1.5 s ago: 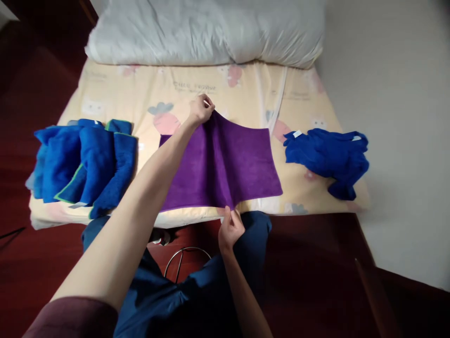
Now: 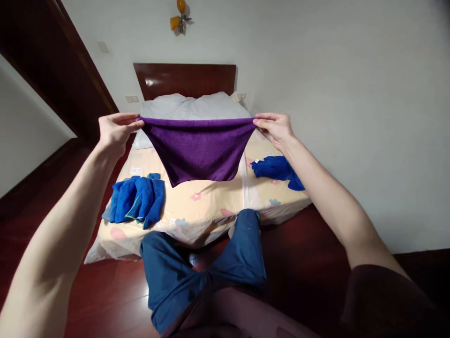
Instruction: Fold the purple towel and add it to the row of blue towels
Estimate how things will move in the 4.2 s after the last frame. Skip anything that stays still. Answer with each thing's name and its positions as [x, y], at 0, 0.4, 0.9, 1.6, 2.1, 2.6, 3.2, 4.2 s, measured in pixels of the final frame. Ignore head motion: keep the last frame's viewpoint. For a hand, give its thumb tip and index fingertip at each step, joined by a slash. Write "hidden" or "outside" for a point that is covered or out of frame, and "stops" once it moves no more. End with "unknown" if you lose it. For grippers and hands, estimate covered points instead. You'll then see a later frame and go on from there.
purple towel: [199, 148] [206, 179] [206, 171] [206, 185] [207, 191] [207, 192] [208, 192] [206, 197]
left hand: [150, 122]/[138, 115] [153, 166]/[146, 161] [171, 146]/[164, 143] [184, 205]/[180, 200] [183, 212]/[181, 211] [186, 213]/[182, 216] [184, 205]/[181, 204] [185, 177]/[182, 175]
right hand: [250, 120]/[256, 117] [261, 158]/[266, 153] [236, 144]/[240, 141] [231, 197]/[235, 195] [233, 205]/[236, 203] [234, 205]/[236, 206] [235, 204]/[237, 208] [223, 176]/[224, 176]

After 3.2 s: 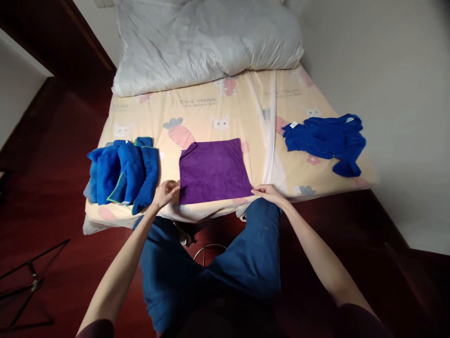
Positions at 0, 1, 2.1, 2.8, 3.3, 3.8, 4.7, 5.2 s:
left hand: [181, 187]/[177, 184] [184, 145]/[179, 140] [189, 151]/[187, 149] [187, 153]/[184, 147] [190, 154]/[186, 148] [186, 147]/[180, 141] [208, 154]/[204, 144] [214, 164]/[209, 154]
right hand: [251, 192]/[252, 194] [236, 146]/[238, 145] [233, 137]/[236, 139] [234, 136]/[237, 138] [235, 137]/[237, 139] [237, 135]/[239, 136] [221, 150]/[222, 140] [220, 160]/[222, 150]

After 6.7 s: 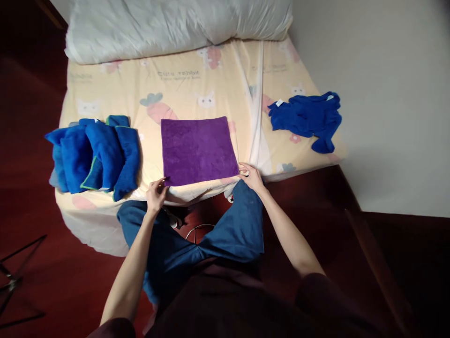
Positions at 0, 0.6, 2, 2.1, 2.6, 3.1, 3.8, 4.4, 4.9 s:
left hand: [169, 185]/[165, 179] [167, 188]/[163, 180] [188, 171]/[184, 159] [188, 172]/[183, 160] [200, 170]/[201, 162] [185, 140]/[180, 131] [189, 167]/[189, 155] [157, 198]/[161, 188] [165, 191]/[170, 183]
right hand: [239, 175]/[238, 165] [240, 178]/[239, 170] [218, 165]/[220, 154] [219, 165]/[220, 153] [204, 168]/[201, 159] [201, 144]/[202, 133] [215, 159]/[213, 147] [242, 183]/[238, 178] [236, 179]/[228, 173]

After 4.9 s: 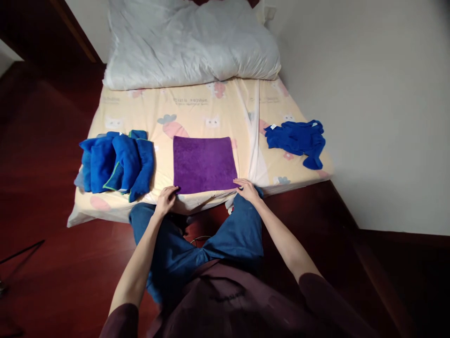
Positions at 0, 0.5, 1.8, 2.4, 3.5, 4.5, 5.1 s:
left hand: [174, 195]/[178, 189] [171, 191]/[176, 187] [175, 181]/[174, 181] [175, 181]/[174, 181] [174, 180]/[172, 180] [175, 183]/[172, 179] [176, 189]/[182, 178]

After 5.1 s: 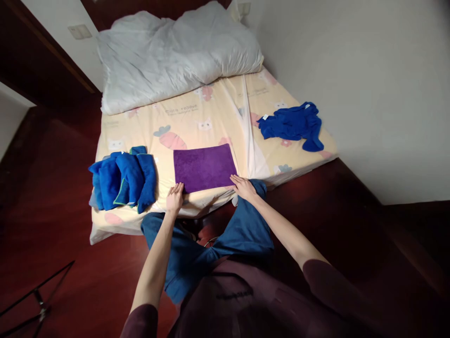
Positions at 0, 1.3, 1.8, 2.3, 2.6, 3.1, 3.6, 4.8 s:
purple towel: [205, 168] [203, 179] stops
left hand: [180, 195]/[185, 184] [175, 198]/[176, 199] [175, 197]/[175, 198] [176, 197]/[176, 198] [176, 197]/[176, 198] [176, 197]/[174, 196] [177, 197]/[174, 196] [184, 202]/[183, 192]

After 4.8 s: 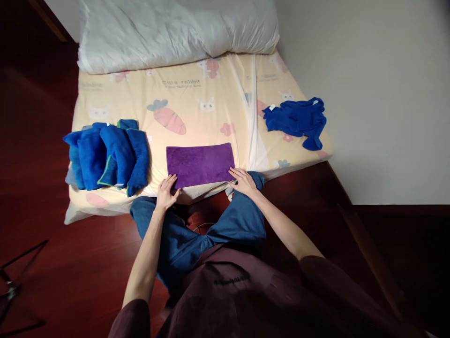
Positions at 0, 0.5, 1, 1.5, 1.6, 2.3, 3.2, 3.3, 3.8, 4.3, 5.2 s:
purple towel: [200, 165] [200, 166] [199, 170] [199, 172] [199, 172] [199, 171] [198, 171] [199, 170] [198, 170] [197, 177] [198, 178]
left hand: [179, 188]/[179, 177] [169, 190]/[177, 180] [168, 185]/[168, 182] [168, 185]/[166, 182] [169, 185]/[166, 181] [170, 185]/[166, 181] [170, 187]/[176, 177] [173, 187]/[175, 176] [172, 189]/[176, 176] [167, 196]/[172, 185] [163, 186]/[160, 182]

